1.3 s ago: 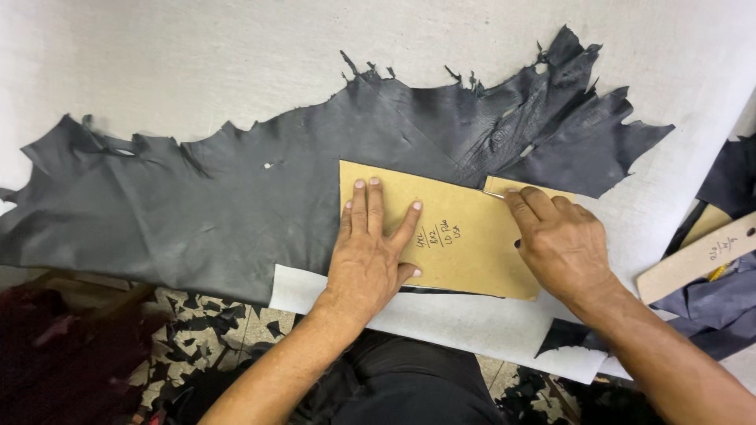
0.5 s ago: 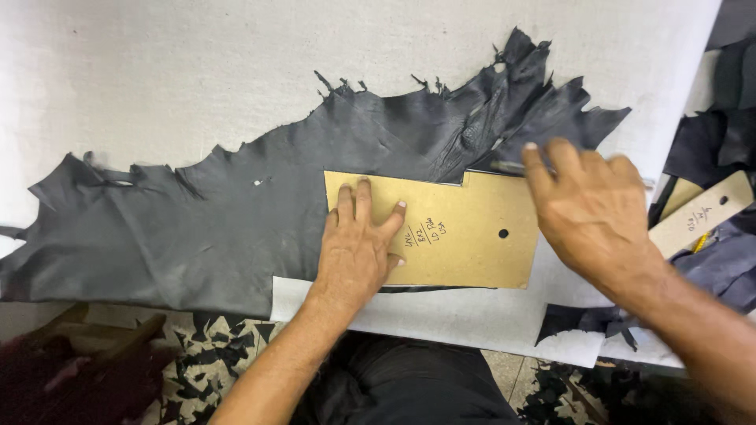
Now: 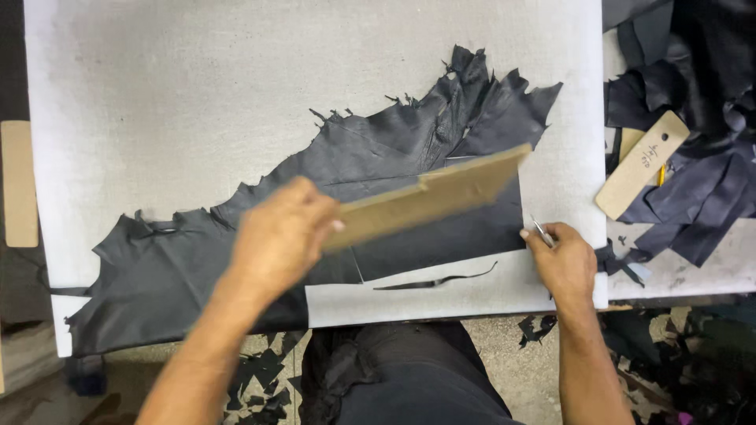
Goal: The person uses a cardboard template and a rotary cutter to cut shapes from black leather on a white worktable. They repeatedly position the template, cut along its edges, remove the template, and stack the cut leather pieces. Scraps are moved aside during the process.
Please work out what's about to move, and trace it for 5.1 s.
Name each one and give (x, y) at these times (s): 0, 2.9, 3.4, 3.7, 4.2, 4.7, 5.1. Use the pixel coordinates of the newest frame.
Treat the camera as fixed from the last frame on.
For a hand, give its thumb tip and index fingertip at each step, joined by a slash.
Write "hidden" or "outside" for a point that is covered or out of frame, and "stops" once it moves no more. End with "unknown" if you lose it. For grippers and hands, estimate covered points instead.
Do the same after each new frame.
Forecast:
notched yellow cardboard template: (425, 203) (281, 52) stops
metal cutting knife: (542, 233) (628, 202) (493, 191) (538, 164) (620, 114) (538, 149) (513, 212)
large ragged black leather hide: (313, 189) (306, 264) (329, 261) (404, 278) (433, 148) (404, 170) (392, 200)
left hand: (338, 227)/(331, 216) (217, 238)/(200, 237) (189, 287)/(175, 288) (221, 320)/(225, 316) (287, 123)/(264, 108) (268, 239)/(252, 247) (234, 297)/(225, 300)
right hand: (526, 235)/(544, 234) (637, 198)/(662, 202) (489, 186)/(508, 174) unknown

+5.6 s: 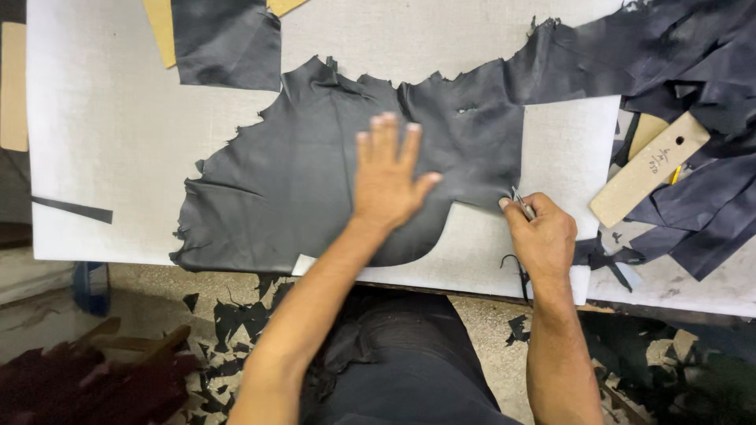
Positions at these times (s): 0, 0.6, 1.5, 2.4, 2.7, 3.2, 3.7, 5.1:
notched yellow cardboard template: (159, 29) (159, 29) (159, 29) (1, 58) outside (101, 130) (367, 211) (347, 198)
metal cutting knife: (522, 205) hidden hidden (611, 139) stops
large ragged black leather hide: (348, 165) (387, 130) stops
left hand: (447, 174)/(421, 118) (329, 204)/(297, 152) (203, 105)/(194, 78) unknown
right hand: (509, 203)/(519, 212) (429, 188)/(460, 149) (261, 213)/(268, 166) (278, 256)/(283, 237) (396, 318)/(395, 309) (409, 278)/(409, 268) (383, 283)/(383, 265) (424, 248)/(432, 220)

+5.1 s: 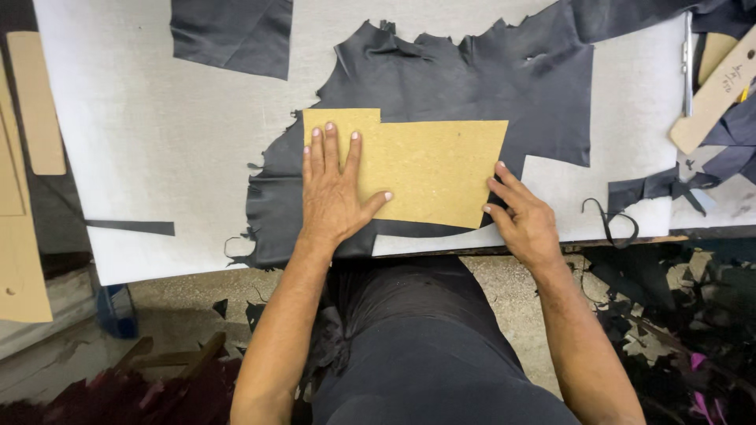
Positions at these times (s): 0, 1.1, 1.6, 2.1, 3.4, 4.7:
notched yellow cardboard template: (408, 169) (407, 168) (407, 168) (407, 168) (407, 168) (419, 139)
metal cutting knife: (688, 65) (675, 44) (497, 58) (305, 109) (550, 177) (492, 201)
left hand: (390, 196)/(352, 133) (385, 195)/(337, 131) (409, 160)/(350, 118) (419, 173)/(362, 135) (400, 176)/(342, 133) (314, 149)/(330, 125)
right hand: (487, 209)/(492, 179) (658, 58)/(693, 25) (511, 66)/(504, 49) (321, 118)/(318, 99) (530, 169)/(530, 161) (484, 201)/(495, 178)

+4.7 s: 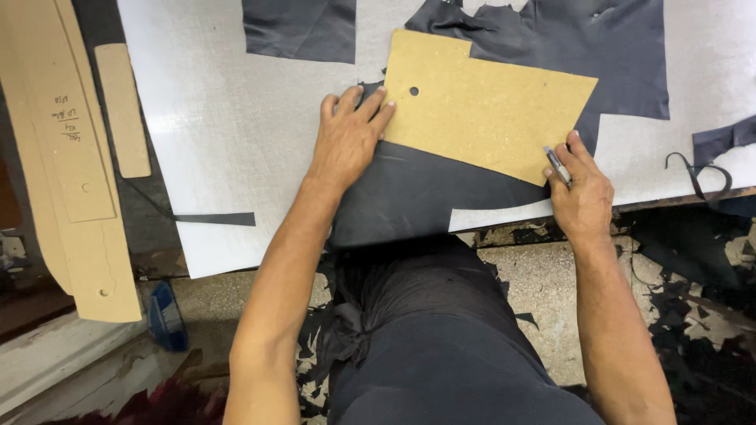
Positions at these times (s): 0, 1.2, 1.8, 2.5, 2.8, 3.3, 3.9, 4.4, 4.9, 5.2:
notched yellow cardboard template: (484, 106) (476, 146) (477, 146) (470, 131) (468, 125) (470, 122) (466, 134) (457, 141) (444, 145) (447, 145)
metal cutting knife: (558, 166) (542, 174) (395, 181) (399, 158) (575, 183) (551, 189) (547, 199) (538, 209) (539, 211) (541, 218)
large ragged black leather hide: (532, 47) (532, 47) (513, 69) (522, 50) stops
left hand: (375, 131)/(390, 105) (376, 115)/(372, 101) (373, 80)/(366, 79) (374, 145)/(371, 106) (385, 163)/(377, 96) (386, 156)/(378, 90) (378, 170)/(368, 105) (366, 172)/(380, 112) (362, 172)/(369, 117) (423, 181)/(372, 115)
right hand: (550, 168)/(559, 142) (542, 175)/(546, 155) (404, 167)/(399, 146) (414, 147)/(412, 126) (562, 175)/(564, 153) (543, 179)/(548, 165) (537, 192)/(544, 170) (527, 206)/(528, 190) (524, 210)/(518, 197) (528, 216)/(520, 202)

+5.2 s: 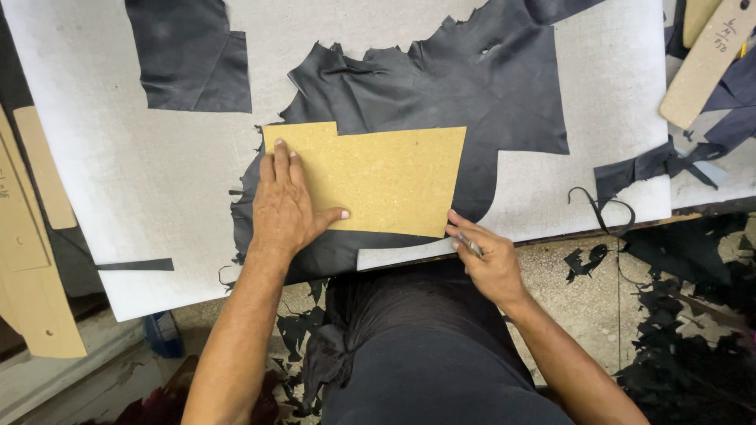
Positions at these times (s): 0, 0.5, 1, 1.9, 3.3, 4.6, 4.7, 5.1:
metal cutting knife: (469, 246) (484, 176) (290, 198) (303, 111) (373, 147) (494, 136) (490, 145) (463, 236)
left hand: (346, 214)/(290, 153) (370, 203)/(307, 146) (386, 167)/(361, 153) (386, 171)/(326, 134) (374, 201)/(352, 134) (423, 216)/(423, 146) (439, 231)/(447, 153) (441, 229)/(451, 154)
right hand: (456, 244)/(449, 229) (482, 192)/(474, 159) (308, 181)/(289, 183) (317, 103)/(307, 98) (374, 164)/(377, 144) (520, 153)/(505, 134) (502, 162)/(499, 145) (456, 236)/(463, 226)

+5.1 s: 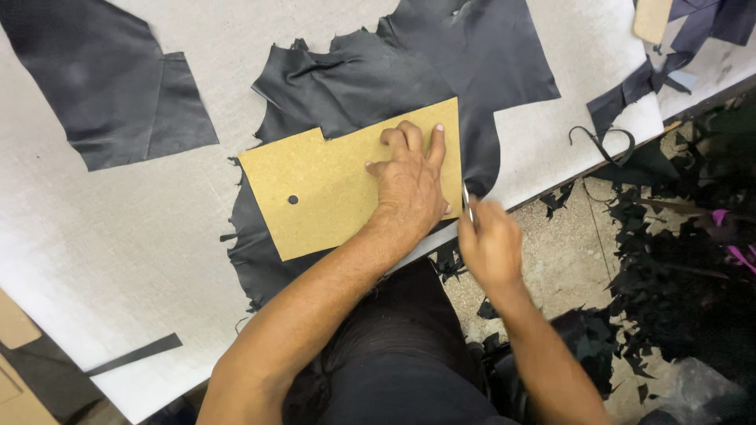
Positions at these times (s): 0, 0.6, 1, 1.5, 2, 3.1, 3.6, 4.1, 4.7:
notched yellow cardboard template: (354, 183) (354, 183) (354, 183) (354, 183) (462, 132) outside stops
metal cutting knife: (469, 207) (360, 244) (309, 249) (504, 215) hidden (415, 248) (441, 180) outside outside
cut black leather panel: (118, 89) (118, 89) (118, 89) (118, 89) (118, 89) (385, 178) (388, 190) (373, 59) outside
cut black leather panel: hidden hidden hidden hidden (303, 196) hidden (299, 176) (371, 42) hidden
left hand: (445, 206)/(434, 127) (296, 229)/(304, 176) (304, 192)/(335, 160) (289, 213)/(326, 174) (248, 181)/(223, 150) (325, 223)/(317, 217) (296, 212)/(277, 204) (258, 93)/(256, 69) outside
right hand: (463, 208)/(466, 196) (384, 251)/(364, 239) (337, 261)/(308, 246) (533, 226)/(513, 210) (515, 134)/(523, 129) (422, 248)/(407, 212) (442, 187)/(426, 152) outside outside

